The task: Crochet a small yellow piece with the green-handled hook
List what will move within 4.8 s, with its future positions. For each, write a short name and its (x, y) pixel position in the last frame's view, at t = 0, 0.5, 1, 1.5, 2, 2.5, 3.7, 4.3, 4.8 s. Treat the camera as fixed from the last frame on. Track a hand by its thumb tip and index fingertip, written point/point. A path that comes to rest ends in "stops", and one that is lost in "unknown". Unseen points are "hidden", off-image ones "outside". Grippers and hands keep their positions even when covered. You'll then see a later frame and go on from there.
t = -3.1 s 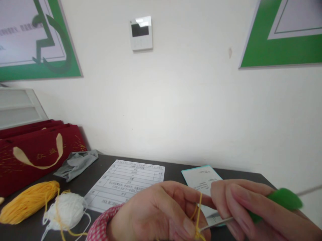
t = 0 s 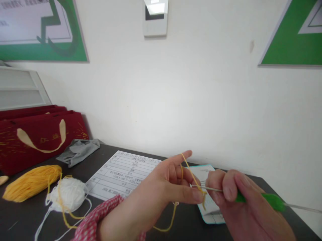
green-handled crochet hook: (254, 198) (220, 233) (220, 240) outside outside outside outside outside (221, 240)
yellow crochet piece with working yarn: (202, 192) (187, 212) (190, 218) (191, 222) (191, 221) (192, 222) (194, 223) (193, 219) (191, 221)
left hand: (213, 203)/(195, 154) (196, 211)/(170, 174) (193, 219)/(172, 181) (195, 221)/(175, 188) (192, 219)/(174, 188) (192, 219)/(172, 183) (197, 223)/(182, 195) (195, 219)/(175, 188) (191, 222)/(171, 185)
right hand: (239, 172)/(231, 204) (191, 220)/(200, 226) (192, 223)/(197, 228) (194, 224)/(199, 231) (195, 227)/(200, 235) (195, 227)/(201, 236) (193, 224)/(206, 234) (192, 220)/(204, 230) (190, 220)/(204, 233)

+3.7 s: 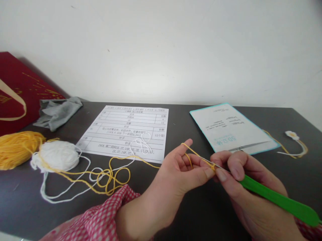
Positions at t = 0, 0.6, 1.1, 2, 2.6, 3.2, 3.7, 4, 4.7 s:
green-handled crochet hook: (272, 196) (266, 189) (259, 187) (274, 195) (271, 199) (275, 194) (297, 176) (288, 178) (278, 178)
yellow crochet piece with working yarn: (212, 167) (210, 163) (207, 165) (208, 170) (214, 168) (211, 168) (225, 162) (223, 168) (220, 173)
left hand: (222, 171)/(192, 139) (218, 166)/(181, 133) (209, 167)/(177, 132) (215, 172)/(171, 133) (227, 176)/(176, 129) (182, 134)/(191, 135) (152, 132)/(157, 118) (162, 140)/(173, 115) (198, 162)/(221, 123)
right hand: (212, 170)/(233, 180) (210, 166)/(230, 175) (208, 166)/(226, 176) (239, 163)/(229, 186) (213, 172)/(227, 179) (214, 172)/(232, 180) (230, 163)/(253, 171) (224, 170)/(247, 175) (222, 172)/(239, 175)

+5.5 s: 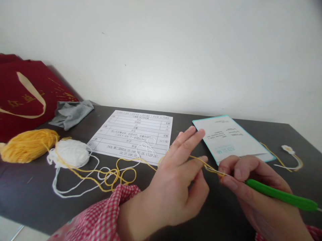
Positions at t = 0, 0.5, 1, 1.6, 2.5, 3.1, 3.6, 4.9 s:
green-handled crochet hook: (276, 193) (268, 200) (266, 196) (255, 183) (252, 170) (269, 180) (251, 178) (271, 186)
yellow crochet piece with working yarn: (220, 175) (215, 176) (207, 170) (210, 173) (217, 188) (219, 191) (214, 184) (217, 191)
left hand: (197, 173)/(212, 165) (228, 186)/(230, 167) (218, 172)/(221, 164) (220, 172)/(196, 138) (236, 206)/(201, 150) (236, 208)/(202, 154) (231, 197)/(195, 149) (224, 197)/(199, 150)
right hand: (224, 175)/(238, 182) (220, 181)/(227, 185) (238, 170)/(225, 181) (241, 162)/(228, 181) (231, 149)/(239, 188) (248, 157)/(254, 200) (237, 158)/(227, 191) (259, 159)/(252, 202)

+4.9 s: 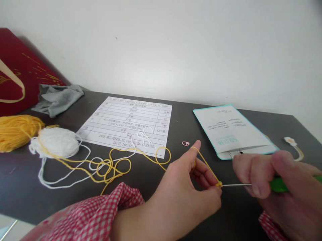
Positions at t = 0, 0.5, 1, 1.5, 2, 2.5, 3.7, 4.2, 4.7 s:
green-handled crochet hook: (292, 183) (280, 195) (271, 205) (263, 213) (239, 217) (227, 207) (246, 209) (232, 217) (251, 193)
yellow crochet piece with working yarn: (219, 185) (216, 179) (212, 177) (210, 176) (203, 170) (198, 164) (196, 157) stops
left hand: (225, 191)/(199, 141) (217, 186)/(197, 139) (214, 184)/(194, 139) (213, 183)/(194, 139) (206, 174)/(188, 138) (199, 170)/(183, 135) (196, 162)/(178, 129) stops

